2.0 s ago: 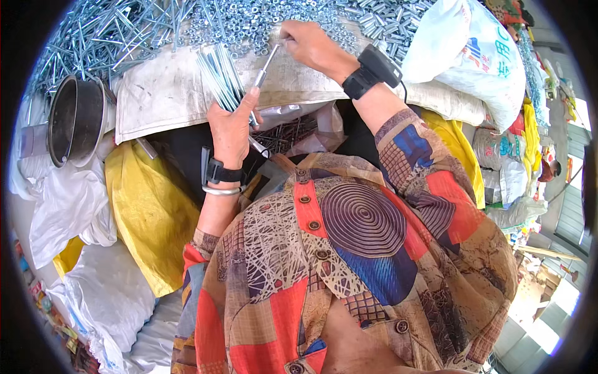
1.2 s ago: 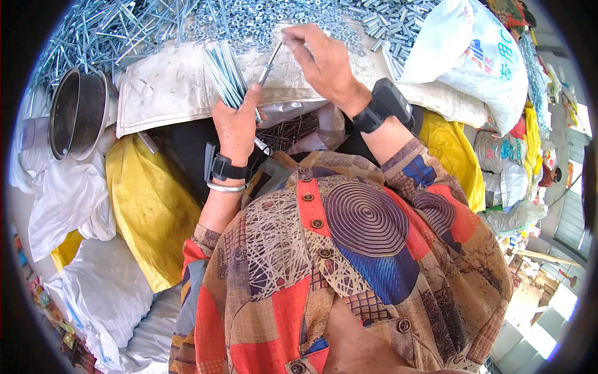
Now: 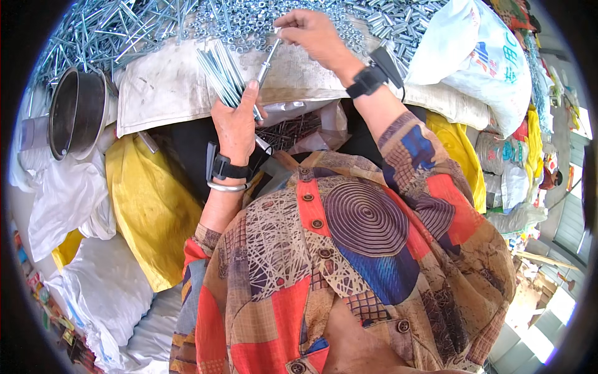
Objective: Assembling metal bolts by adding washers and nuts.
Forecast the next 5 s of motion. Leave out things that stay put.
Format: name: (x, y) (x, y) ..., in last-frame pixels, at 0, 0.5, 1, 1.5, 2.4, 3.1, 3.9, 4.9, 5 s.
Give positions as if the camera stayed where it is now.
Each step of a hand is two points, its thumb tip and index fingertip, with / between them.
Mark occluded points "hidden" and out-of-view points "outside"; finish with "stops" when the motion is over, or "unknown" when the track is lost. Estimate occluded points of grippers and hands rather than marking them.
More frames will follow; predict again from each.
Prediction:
bundle of long metal bolts: (222, 76) (230, 73) (218, 72) (246, 26) (248, 22) (248, 24) (247, 26) (245, 24) (242, 23)
long bolt with sleeve: (267, 64) (275, 66) (303, 38) (275, 55) (277, 59) (277, 60) (275, 57) stops
small hex nut: (278, 31) (292, 45) hidden hidden hidden hidden hidden hidden hidden
left hand: (253, 85)/(254, 94) (259, 84)/(257, 93) (255, 81)/(251, 79) (283, 43)/(273, 42) (287, 34)/(270, 34) unknown
right hand: (278, 36)/(276, 26) (277, 67)/(274, 60) (307, 30)/(301, 33) (269, 62)/(275, 56) (304, 38)/(293, 24) (313, 30)/(297, 20) (272, 65)/(280, 58) stops

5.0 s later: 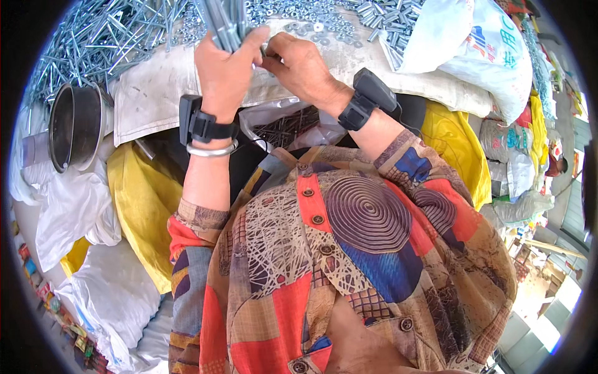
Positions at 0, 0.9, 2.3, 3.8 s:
bundle of long metal bolts: (225, 25) (260, 73) (240, 74) (232, 78)
left hand: (266, 33)/(255, 40) (278, 90)/(276, 96) (275, 95)/(267, 92) (266, 99)/(255, 97)
right hand: (260, 64)/(273, 57) (374, 34)/(369, 30) (308, 57)/(304, 47) (280, 51)/(273, 38)

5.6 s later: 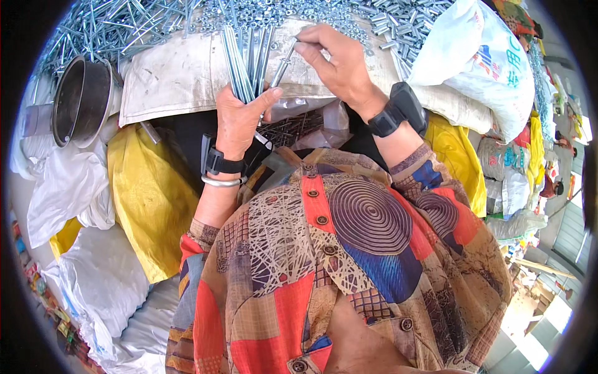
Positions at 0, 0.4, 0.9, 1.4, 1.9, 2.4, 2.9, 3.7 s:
bundle of long metal bolts: (246, 67) (257, 58) (265, 48) (289, 2) outside (317, 0) (268, 0) (268, 8)
long bolt with sleeve: (282, 67) (288, 65) (311, 55) hidden hidden hidden (287, 40) (289, 54)
left hand: (280, 92)/(270, 90) (285, 89)/(274, 80) (290, 67)/(283, 68) (311, 36)/(294, 29) (321, 29)/(301, 19) (320, 30)/(301, 21) (295, 22)/(275, 15) (296, 27)/(278, 21)
right hand: (301, 48)/(304, 40) (308, 43)/(300, 44) (316, 49)/(314, 52) (321, 36)/(316, 32) (315, 40)/(315, 31) (324, 33)/(316, 28) (315, 24)/(300, 15) (321, 29)/(311, 13)

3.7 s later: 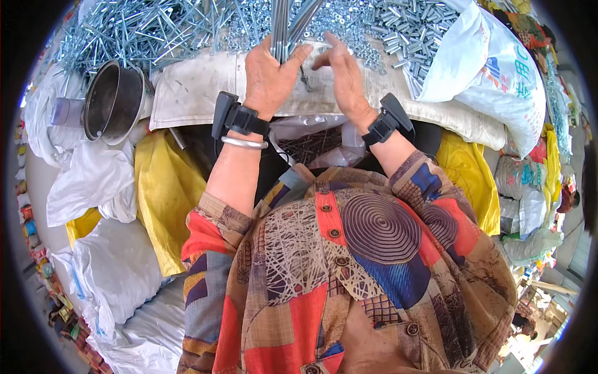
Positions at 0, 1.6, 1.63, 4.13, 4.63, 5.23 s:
bundle of long metal bolts: (283, 33) (310, 70) (321, 80) (161, 219) (134, 150) (305, 92)
long bolt with sleeve: (304, 75) (334, 65) (334, 65) hidden hidden hidden
left hand: (309, 50)/(294, 45) (327, 96)/(319, 94) (333, 102)/(325, 99) (270, 326)/(241, 291) (192, 225)/(213, 162) (314, 114)/(306, 125)
right hand: (331, 51)/(323, 36) (326, 81)/(327, 60) (326, 74)/(325, 56) unknown

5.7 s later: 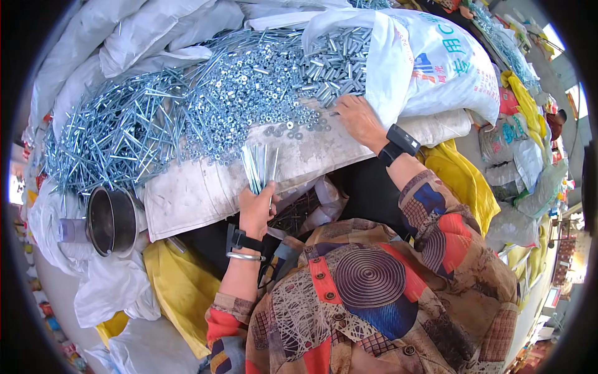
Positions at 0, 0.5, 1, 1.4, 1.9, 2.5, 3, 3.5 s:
bundle of long metal bolts: (259, 170) (260, 184) (266, 192) (237, 188) (217, 191) (215, 193) (218, 193) (236, 194)
long bolt with sleeve: (276, 165) (289, 179) (286, 197) (264, 180) (236, 183) (234, 183) (238, 184) (257, 186)
short metal sleeve: hidden (302, 156) (288, 196) (263, 186) (236, 187) (235, 188) (238, 189) (256, 192)
left hand: (273, 183)/(272, 191) (281, 201)/(275, 204) (279, 210)/(269, 214) (257, 198)/(259, 207) (236, 199)/(235, 208) (236, 200)/(235, 208) (240, 201)/(238, 208) (257, 205)/(252, 210)
right hand: (342, 113)/(334, 106) (307, 147)/(300, 154) (289, 181)/(288, 184) (280, 137)/(274, 132) (280, 144)/(277, 142) (277, 153)/(274, 149) (255, 158)/(254, 154) (263, 164)/(265, 162)

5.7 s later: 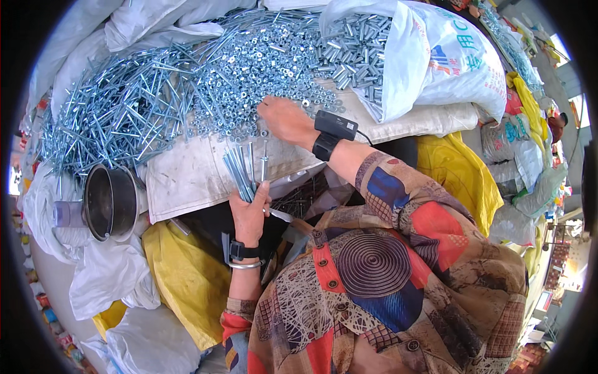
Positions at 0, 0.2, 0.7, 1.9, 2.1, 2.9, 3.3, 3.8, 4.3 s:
bundle of long metal bolts: (240, 173) (239, 175) (248, 169) (244, 127) (253, 125) (249, 116) stops
long bolt with sleeve: (264, 163) (262, 162) (273, 162) (270, 142) (277, 142) stops
small hex nut: hidden (263, 133) (277, 143) hidden hidden hidden hidden hidden hidden
left hand: (266, 182)/(262, 189) (264, 184)/(261, 191) (270, 181)/(266, 189) (274, 139)/(268, 138) (279, 135)/(271, 139) (279, 128)/(266, 131) stops
right hand: (269, 117)/(268, 113) (263, 126)/(260, 125) (276, 152)/(271, 148) (278, 155)/(278, 147) (275, 152)/(283, 140) (298, 118)/(284, 110) (295, 123)/(284, 107) (285, 135)/(279, 115) (277, 154)/(283, 134)

